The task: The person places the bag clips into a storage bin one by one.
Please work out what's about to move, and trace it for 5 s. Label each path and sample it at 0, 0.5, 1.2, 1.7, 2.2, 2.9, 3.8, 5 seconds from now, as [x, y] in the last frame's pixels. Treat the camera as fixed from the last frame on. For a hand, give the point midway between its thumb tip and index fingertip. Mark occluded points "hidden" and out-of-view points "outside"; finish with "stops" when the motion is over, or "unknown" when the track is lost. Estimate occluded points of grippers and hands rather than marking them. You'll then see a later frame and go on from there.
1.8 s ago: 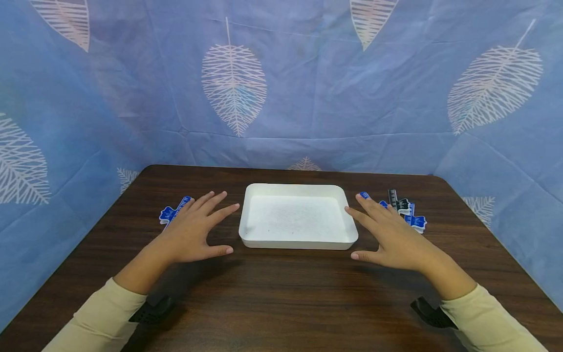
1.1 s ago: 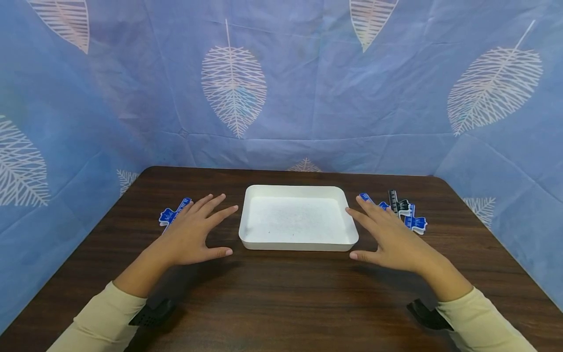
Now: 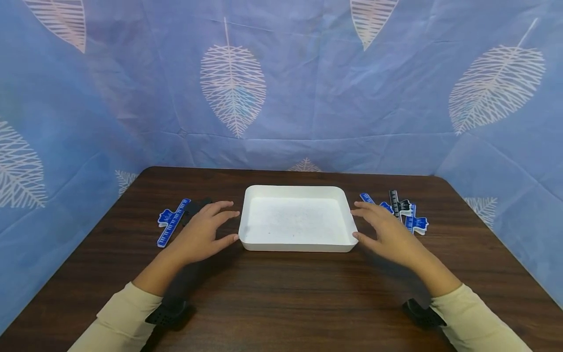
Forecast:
blue piano-pattern bag clip: [377, 209] [377, 209] [377, 209] [380, 212] [380, 215] [379, 215] [378, 215] [356, 202]
left hand: [246, 225] [247, 223] [248, 209] stops
right hand: [359, 224] [362, 225] [374, 224] [382, 217] [383, 213] [377, 211] [376, 210] [353, 199]

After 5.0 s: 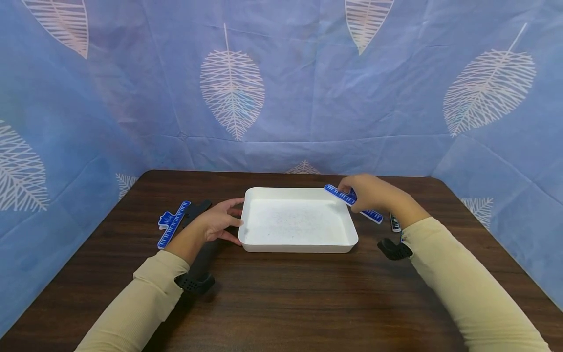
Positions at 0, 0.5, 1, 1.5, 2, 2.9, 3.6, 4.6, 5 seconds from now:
blue piano-pattern bag clip: [354, 202] [336, 204] [320, 208] [308, 208] stops
right hand: [351, 200] [335, 203] [319, 209] [308, 210] [312, 210] [309, 207] [325, 203] [362, 201] [384, 200]

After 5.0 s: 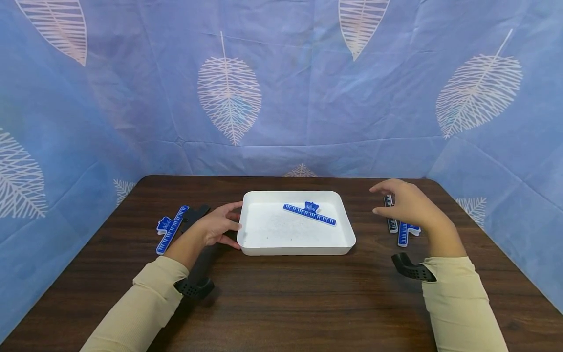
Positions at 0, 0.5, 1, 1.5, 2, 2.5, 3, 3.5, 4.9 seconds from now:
blue piano-pattern bag clip: [406, 227] [406, 227] [406, 227] [405, 226] [410, 228] [418, 230] [421, 225] [409, 217] [360, 205]
right hand: [379, 201] [400, 203] [413, 212] [415, 222] [412, 230] [422, 232] [424, 226] [413, 214] [361, 203]

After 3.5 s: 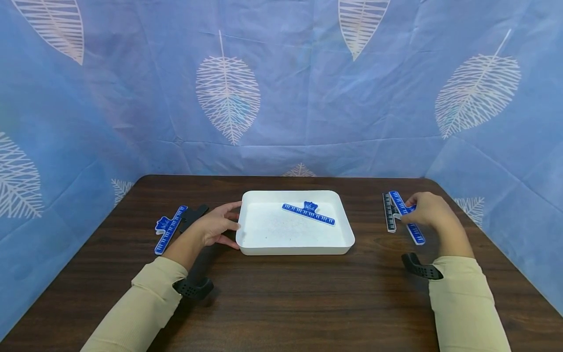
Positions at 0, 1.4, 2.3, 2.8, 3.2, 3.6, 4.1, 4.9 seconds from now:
blue piano-pattern bag clip: [408, 217] [359, 205] [333, 208] [310, 209] [296, 209] [291, 212] [292, 221] [293, 221]
right hand: [411, 214] [361, 203] [333, 210] [310, 212] [299, 212] [294, 216] [295, 222] [293, 216]

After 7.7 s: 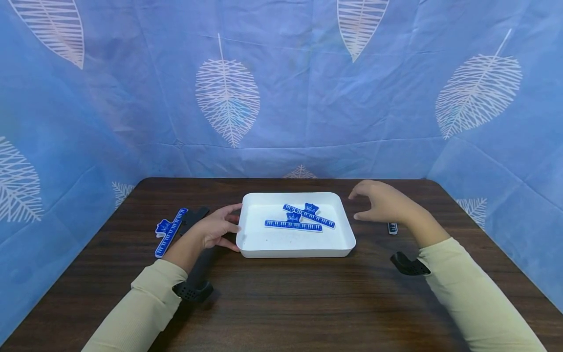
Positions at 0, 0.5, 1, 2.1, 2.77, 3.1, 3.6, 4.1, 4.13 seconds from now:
right hand: [359, 209] [372, 208] [380, 207] [395, 208] [393, 210] [394, 211] [394, 210] [390, 209] [389, 208]

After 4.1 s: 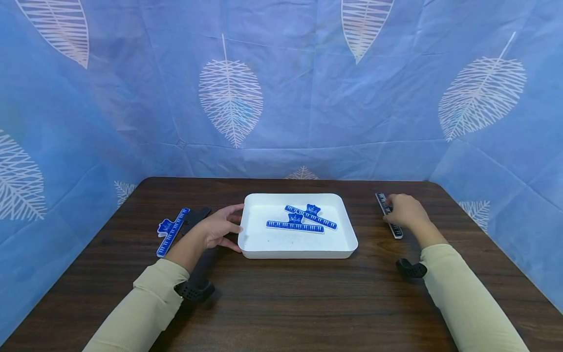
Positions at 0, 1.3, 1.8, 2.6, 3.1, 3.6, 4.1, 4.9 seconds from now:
black piano-pattern bag clip: [391, 215] [374, 209] [365, 206] [350, 204] [337, 205] [314, 211] [299, 209] [289, 213]
right hand: [392, 210] [375, 206] [368, 203] [351, 203] [337, 207] [315, 213] [301, 212] [289, 215]

